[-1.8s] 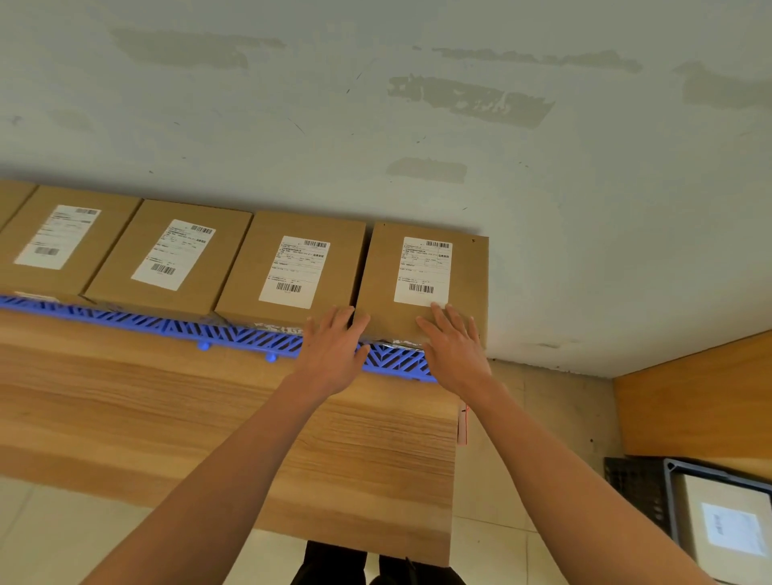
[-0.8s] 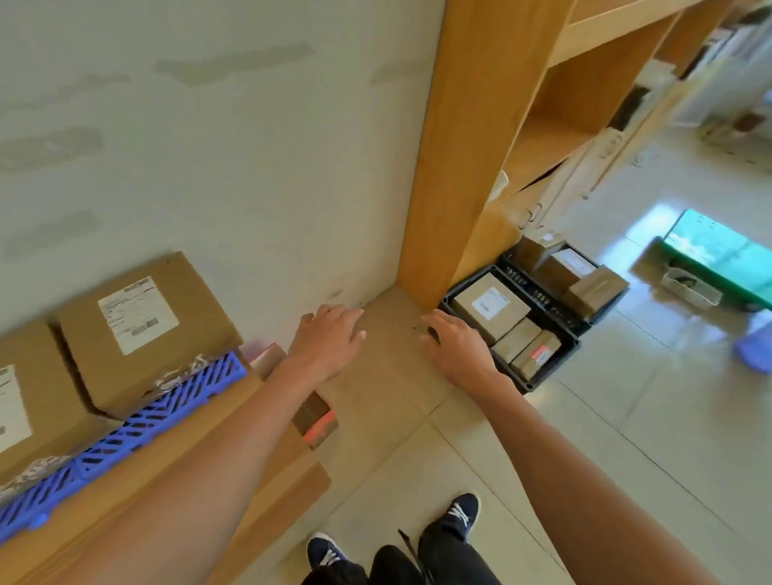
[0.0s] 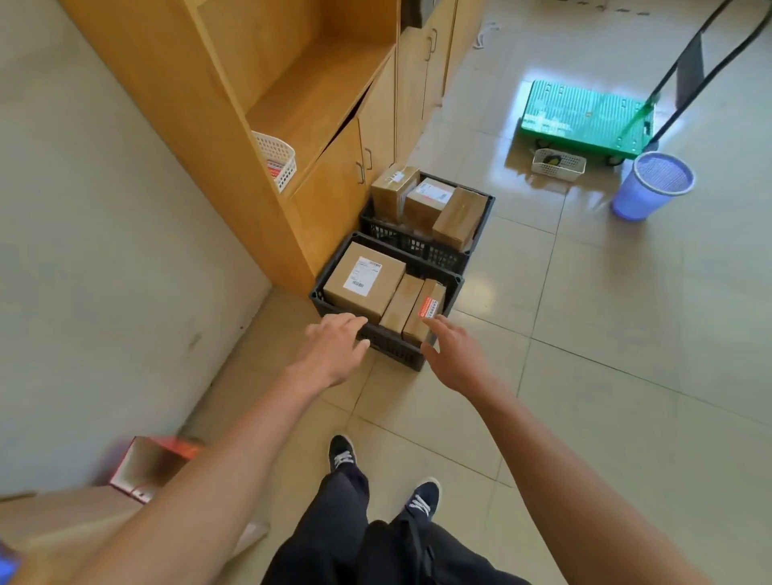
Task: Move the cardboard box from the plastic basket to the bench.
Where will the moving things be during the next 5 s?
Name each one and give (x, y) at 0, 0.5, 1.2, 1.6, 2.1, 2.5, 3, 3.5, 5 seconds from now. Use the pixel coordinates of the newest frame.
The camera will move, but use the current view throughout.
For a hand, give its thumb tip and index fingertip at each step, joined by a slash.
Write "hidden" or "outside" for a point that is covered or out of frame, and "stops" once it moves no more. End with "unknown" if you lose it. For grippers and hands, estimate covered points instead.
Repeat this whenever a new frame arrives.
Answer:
square cardboard box with white shipping label: (363, 279) (363, 279) (363, 279) (369, 276) (367, 275) (368, 258) (382, 245) (394, 198) outside
left hand: (367, 338)/(364, 315) (356, 262)/(354, 253) (349, 274)/(346, 269) (341, 278)/(337, 272) (339, 276)/(335, 268) (344, 267)/(334, 253) (369, 259)/(347, 237) (382, 229)/(344, 196) outside
right hand: (422, 344)/(424, 315) (397, 275)/(401, 259) (381, 291)/(386, 278) (382, 294)/(391, 282) (371, 291)/(386, 278) (368, 272)/(387, 257) (396, 259)/(410, 236) (429, 222)/(440, 181) outside

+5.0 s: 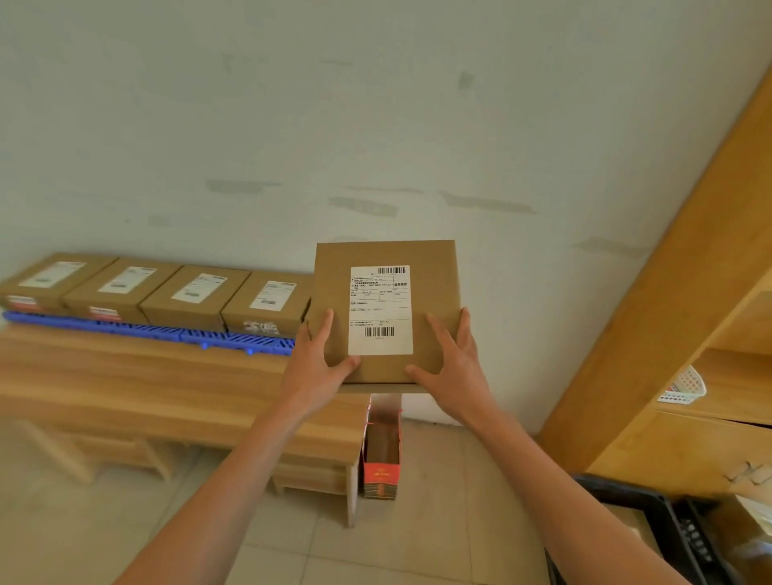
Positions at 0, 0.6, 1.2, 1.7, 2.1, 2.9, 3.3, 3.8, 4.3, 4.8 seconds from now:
square cardboard box with white shipping label: (386, 311) (205, 300) (62, 273) outside outside (49, 242) (27, 239) (35, 237) (40, 245) (38, 244)
left hand: (360, 355)/(326, 306) (188, 345)/(146, 310) (50, 316)/outside outside outside (20, 277)/(16, 244) outside/(2, 244) outside/(14, 240) (1, 272)/(17, 248) (10, 269)/(26, 253)
right hand: (407, 367)/(432, 313) (233, 362)/(248, 296) (100, 322)/(111, 265) outside/(8, 254) (2, 292)/(30, 247) (45, 275)/(77, 241) (12, 268)/(55, 243) (28, 266)/(59, 241) (31, 273)/(59, 251) (32, 274)/(48, 258)

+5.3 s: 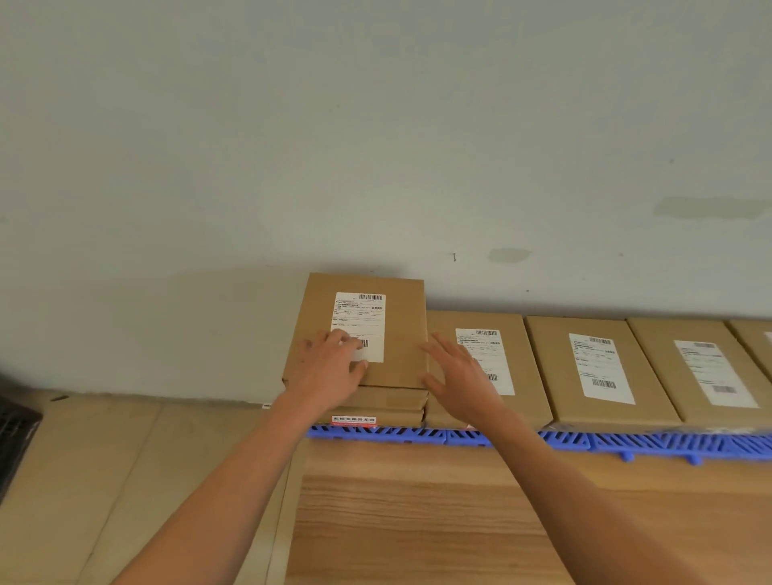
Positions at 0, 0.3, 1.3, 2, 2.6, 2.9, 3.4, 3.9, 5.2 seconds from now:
left hand: (364, 358)/(361, 343) (468, 367)/(465, 339) outside outside outside outside outside outside outside
right hand: (421, 374)/(420, 343) (530, 389)/(529, 366) outside outside outside outside outside outside outside

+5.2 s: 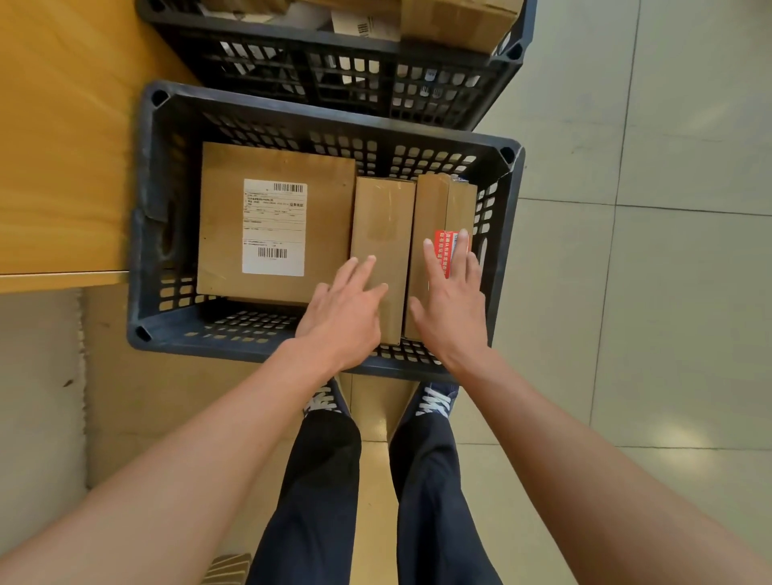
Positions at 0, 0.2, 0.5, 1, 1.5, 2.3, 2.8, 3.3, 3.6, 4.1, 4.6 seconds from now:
cardboard box with red sticker on its side: (442, 253) (447, 252) (445, 251) (464, 241) (752, 146) hidden hidden hidden hidden hidden hidden
left hand: (372, 309)/(386, 276) (362, 310)/(372, 284) (360, 312)/(370, 288) (369, 305)/(377, 269) (377, 266)/(378, 152) unknown
right hand: (416, 296)/(433, 238) (413, 301)/(443, 238) (411, 303)/(446, 232) (430, 307)/(476, 220) unknown

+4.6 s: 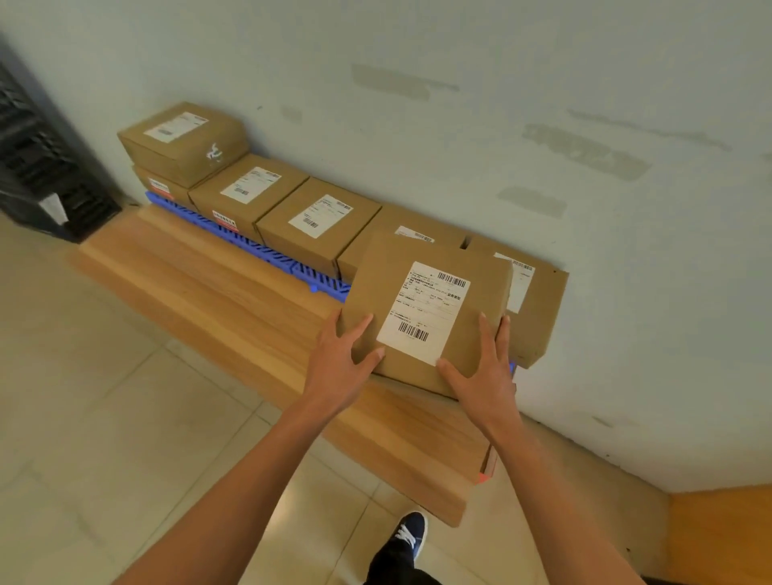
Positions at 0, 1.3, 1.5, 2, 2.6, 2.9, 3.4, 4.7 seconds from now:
cardboard box with red sticker on its side: (425, 314) (182, 202) (198, 189) (224, 171) (233, 155) (236, 153) (232, 150) hidden
left hand: (383, 348)/(369, 311) (149, 232)/(146, 209) (165, 212)/(165, 191) (191, 188)/(198, 176) (182, 157)/(195, 153) (185, 169)/(197, 160) (189, 159)/(199, 155) (427, 421)/(462, 414)
right hand: (439, 360)/(486, 313) (174, 250)/(208, 207) (187, 243)/(217, 198) (216, 214)/(243, 182) (227, 197)/(246, 173) (231, 192)/(243, 174) (224, 179)/(239, 170) (439, 519)/(488, 512)

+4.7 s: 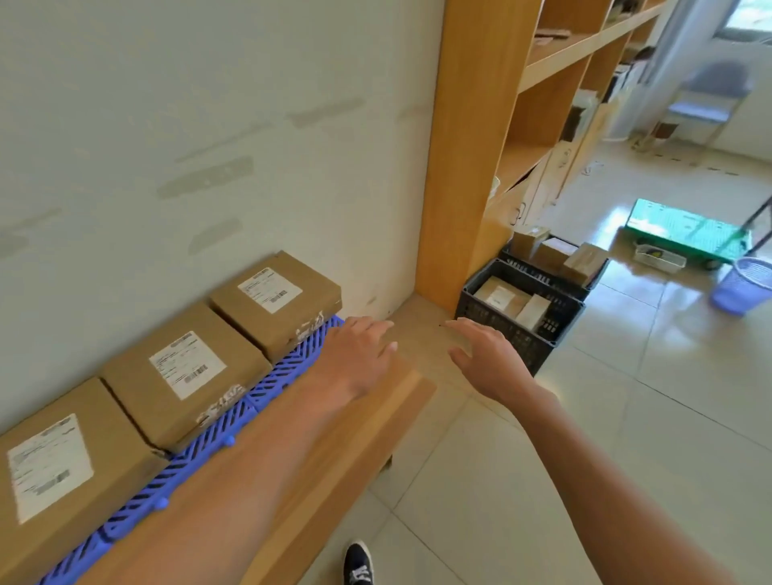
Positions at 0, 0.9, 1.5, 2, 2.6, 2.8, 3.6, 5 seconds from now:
cardboard box with red sticker on its corner: (532, 312) (532, 312) (532, 312) (532, 312) (532, 312) (532, 312) (542, 304) (561, 179)
left hand: (392, 339)/(388, 321) (543, 263)/(541, 256) (570, 240)/(566, 236) (546, 237)/(543, 237) (522, 288)/(519, 288) (518, 298)/(515, 298) (518, 300)/(516, 300) (542, 184)/(526, 176)
right hand: (450, 347)/(447, 320) (576, 287)/(583, 273) (597, 253)/(600, 245) (571, 252)/(573, 249) (536, 305)/(538, 300) (529, 308)/(536, 302) (532, 307)/(552, 296) (586, 180)/(602, 163)

